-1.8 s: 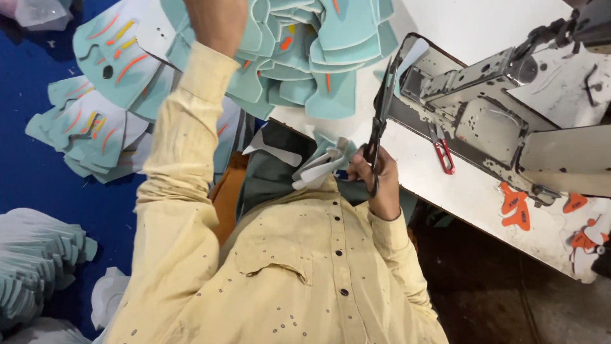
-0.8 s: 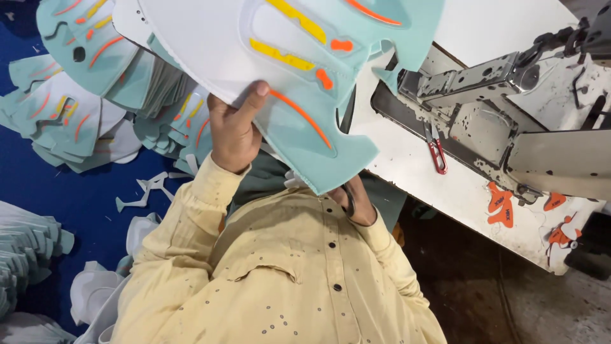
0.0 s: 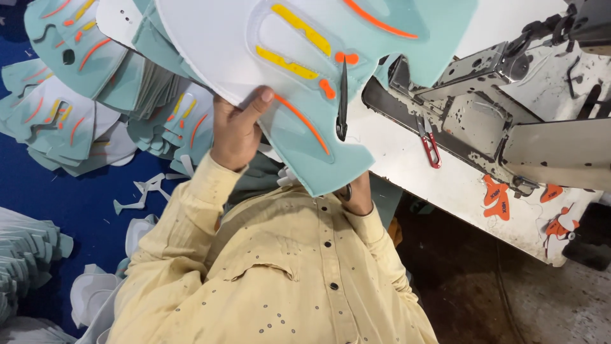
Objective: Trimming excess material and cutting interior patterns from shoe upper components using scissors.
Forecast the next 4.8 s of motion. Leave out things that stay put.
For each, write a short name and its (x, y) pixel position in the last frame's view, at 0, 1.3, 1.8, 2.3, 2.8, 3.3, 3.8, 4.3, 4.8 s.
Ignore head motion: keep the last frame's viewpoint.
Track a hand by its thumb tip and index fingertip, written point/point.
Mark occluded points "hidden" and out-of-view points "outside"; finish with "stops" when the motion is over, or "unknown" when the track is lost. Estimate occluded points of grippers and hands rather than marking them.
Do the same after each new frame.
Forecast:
large black scissors: (342, 124) (344, 139) (340, 132) (347, 130) (340, 131) (350, 128) (354, 95) (344, 83) (351, 85)
mint and white shoe upper: (296, 53) (336, 86) (334, 81) (343, 91) (333, 93) (340, 104) (336, 102) (330, 102) (350, 100)
left hand: (267, 97)/(266, 86) (288, 95)/(296, 73) (293, 89)/(297, 68) (299, 84)/(299, 49) (298, 73)/(295, 39) (305, 85)/(304, 60) (295, 72)/(297, 38) (276, 82)/(276, 48) (279, 93)/(277, 53)
right hand: (328, 174)/(331, 149) (337, 175)/(338, 176) (331, 167)/(336, 173) (328, 170)/(331, 170) (324, 164)/(324, 168) (329, 172)/(324, 158) (334, 160)/(337, 138) (331, 153)/(329, 132) (333, 158)/(329, 143)

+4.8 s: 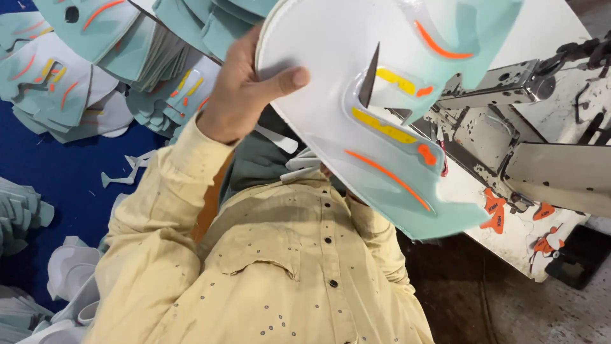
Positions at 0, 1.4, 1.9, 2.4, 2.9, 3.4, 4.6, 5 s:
large black scissors: (368, 86) (358, 88) (358, 98) (360, 103) (361, 119) (360, 109) (358, 116) (365, 125)
mint and white shoe upper: (382, 105) (371, 72) (368, 85) (367, 107) (363, 131) (341, 141) (16, 75) (16, 75)
left hand: (311, 89)/(312, 46) (322, 101)/(324, 90) (322, 98)/(326, 92) (323, 115)/(325, 93) (324, 127)/(326, 110) (308, 116)/(320, 94) (92, 34)/(47, 26) outside
right hand: (341, 158)/(338, 142) (348, 146)/(341, 131) (361, 170)/(357, 156) (366, 172)/(363, 161) (369, 170)/(370, 161) (365, 153)/(367, 145) (337, 148)/(336, 157) (341, 154)/(339, 159)

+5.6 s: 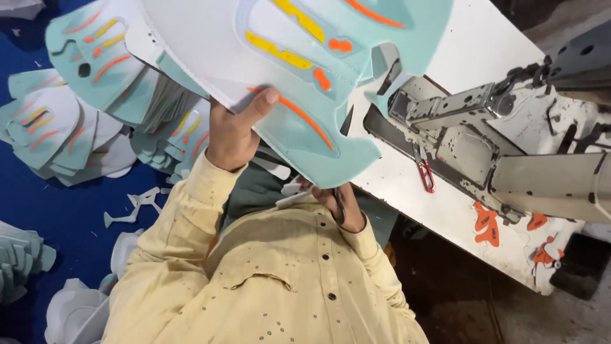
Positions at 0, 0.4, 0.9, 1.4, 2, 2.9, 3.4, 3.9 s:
large black scissors: (344, 134) (349, 135) (347, 147) (349, 150) (345, 152) (344, 155) (340, 153) (348, 148)
mint and white shoe upper: (288, 40) (307, 68) (314, 76) (323, 85) (342, 98) (348, 115) (338, 111) (346, 132)
left hand: (275, 106)/(276, 92) (288, 117)/(288, 111) (293, 118)/(289, 106) (297, 123)/(295, 108) (296, 106)/(293, 72) (309, 98)/(307, 55) (309, 79)/(305, 43) (314, 107)/(312, 83)
right hand: (319, 195)/(313, 183) (325, 193)/(321, 176) (331, 192)/(335, 172) (342, 162)/(319, 154) (336, 188)/(332, 188) (330, 182)/(324, 185) (327, 180)/(327, 191) (332, 186)/(330, 172)

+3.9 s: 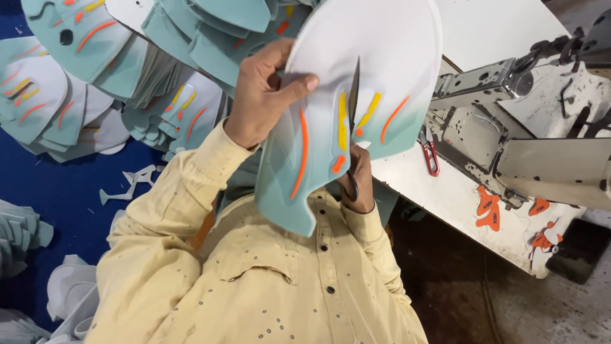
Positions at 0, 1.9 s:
mint and white shoe upper: (351, 113) (374, 77)
left hand: (318, 84)/(317, 57) (308, 94)/(314, 59)

